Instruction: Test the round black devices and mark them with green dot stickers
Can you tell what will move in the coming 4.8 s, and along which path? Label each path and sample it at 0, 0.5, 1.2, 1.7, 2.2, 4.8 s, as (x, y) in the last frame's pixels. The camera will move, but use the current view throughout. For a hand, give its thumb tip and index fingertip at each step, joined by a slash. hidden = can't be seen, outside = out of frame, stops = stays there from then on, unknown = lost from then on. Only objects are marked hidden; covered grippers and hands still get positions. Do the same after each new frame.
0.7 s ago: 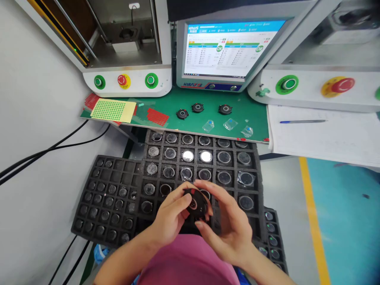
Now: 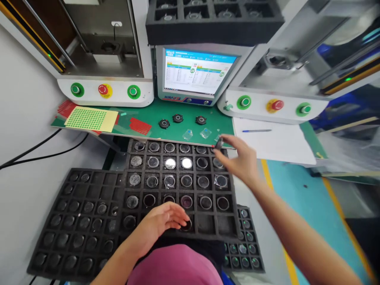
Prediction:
round black device: (219, 145) (221, 122) (217, 122) stops
round black device: (109, 48) (109, 48) (109, 48) (109, 48) (109, 48) (93, 31)
round black device: (277, 60) (277, 60) hidden hidden hidden (271, 54)
black foam tray of devices: (178, 188) (178, 188) (139, 212) (65, 247) (81, 237) hidden
left hand: (173, 212)/(184, 214) (125, 178)/(124, 179) (78, 203)/(86, 201) unknown
right hand: (213, 152)/(216, 139) (223, 124)/(225, 124) (192, 177)/(190, 181) (103, 185)/(107, 179) unknown

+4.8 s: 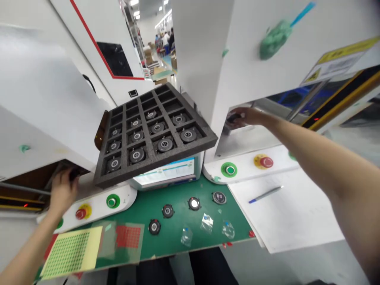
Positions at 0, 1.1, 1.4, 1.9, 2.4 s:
round black device: (74, 173) (130, 238) (130, 238) (130, 238) (134, 236)
round black device: (233, 118) (279, 213) stops
left hand: (78, 173)/(77, 168) (160, 232)/(155, 223) (160, 235)/(156, 225) (161, 237)/(157, 226) (135, 241)/(131, 233)
right hand: (236, 105)/(234, 109) (199, 222)/(198, 211) (161, 225)/(160, 214) stops

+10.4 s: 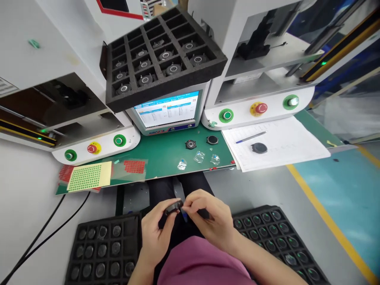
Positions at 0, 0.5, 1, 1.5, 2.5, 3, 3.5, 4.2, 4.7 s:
round black device: (191, 144) (191, 144) (191, 144) (191, 144) (191, 144) (192, 148) (188, 209) (179, 237) (178, 247)
round black device: (173, 207) (174, 213) (151, 226) (151, 224) (160, 228) (162, 234) (130, 263) (132, 255) (132, 255)
left hand: (173, 211)/(179, 202) (173, 218)/(177, 210) (148, 230)/(150, 223) (148, 225)/(151, 220) (158, 228)/(161, 224) (162, 228)/(162, 225) (130, 259)/(130, 256) (130, 254)/(126, 254) (181, 246)/(182, 238)
right hand: (187, 206)/(189, 216) (186, 213)/(188, 225) (181, 210)/(193, 209) (180, 173)/(179, 174) (184, 179)/(188, 181) (190, 151)/(189, 145) (188, 218)/(186, 203) (180, 242)/(179, 234) (183, 253)/(180, 253)

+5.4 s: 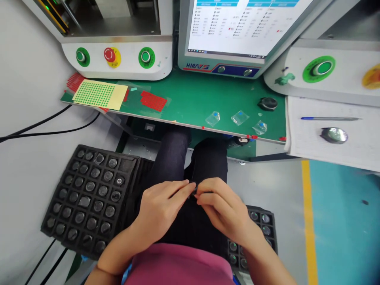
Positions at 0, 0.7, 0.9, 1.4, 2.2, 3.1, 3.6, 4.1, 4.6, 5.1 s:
round black device: (194, 191) (192, 193) (194, 194) (193, 189) (166, 168) (165, 170) (162, 176) (163, 179) (176, 185) (172, 184)
clear film with blue tab: (213, 119) (213, 119) (213, 119) (213, 119) (213, 119) (213, 119) (213, 119) (213, 114) (180, 189) (177, 183)
left hand: (186, 194)/(194, 187) (184, 194)/(193, 188) (186, 196)/(195, 189) (184, 192)/(193, 184) (164, 172)/(165, 164) (165, 172)/(164, 167) (163, 174)/(166, 174) (166, 175)/(170, 174) (168, 180)/(184, 182) (177, 185)/(182, 182)
right hand: (204, 196)/(196, 206) (201, 197)/(193, 207) (204, 199)/(198, 210) (201, 203)/(192, 202) (226, 127)/(233, 136) (239, 124)/(246, 128) (221, 112)/(222, 109) (213, 115)/(216, 109) (184, 184)/(197, 178) (181, 182)/(193, 178)

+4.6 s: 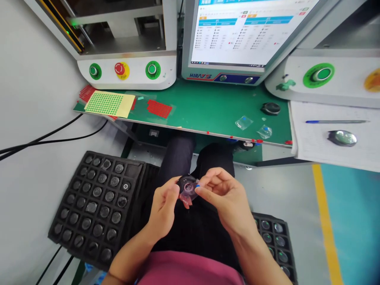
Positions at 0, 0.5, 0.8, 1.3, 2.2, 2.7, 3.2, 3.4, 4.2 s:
round black device: (187, 187) (182, 186) (182, 188) (157, 182) (131, 172) stops
round black device: (126, 186) (126, 186) (126, 186) (126, 186) (126, 187) (125, 187) (119, 187) (126, 177) (170, 189)
clear film with blue tab: (190, 192) (187, 186) (186, 187) (161, 181) (132, 172) stops
clear film with blue tab: (244, 123) (244, 123) (244, 123) (244, 123) (244, 123) (244, 123) (242, 120) (243, 120) (206, 203)
left hand: (178, 183)/(193, 185) (187, 188)/(191, 186) (187, 189)/(192, 187) (159, 181)/(161, 180) (132, 175)/(130, 177) (129, 185)/(123, 182) (122, 185)/(123, 184) (129, 177)/(128, 176) (172, 179)/(175, 188)
right hand: (195, 186)/(206, 181) (191, 186)/(202, 181) (189, 185)/(197, 174) (198, 177)/(196, 178) (197, 189)/(199, 191) (250, 145)/(250, 145) (247, 118)/(248, 110) (249, 120)/(249, 113) (207, 194)/(217, 186)

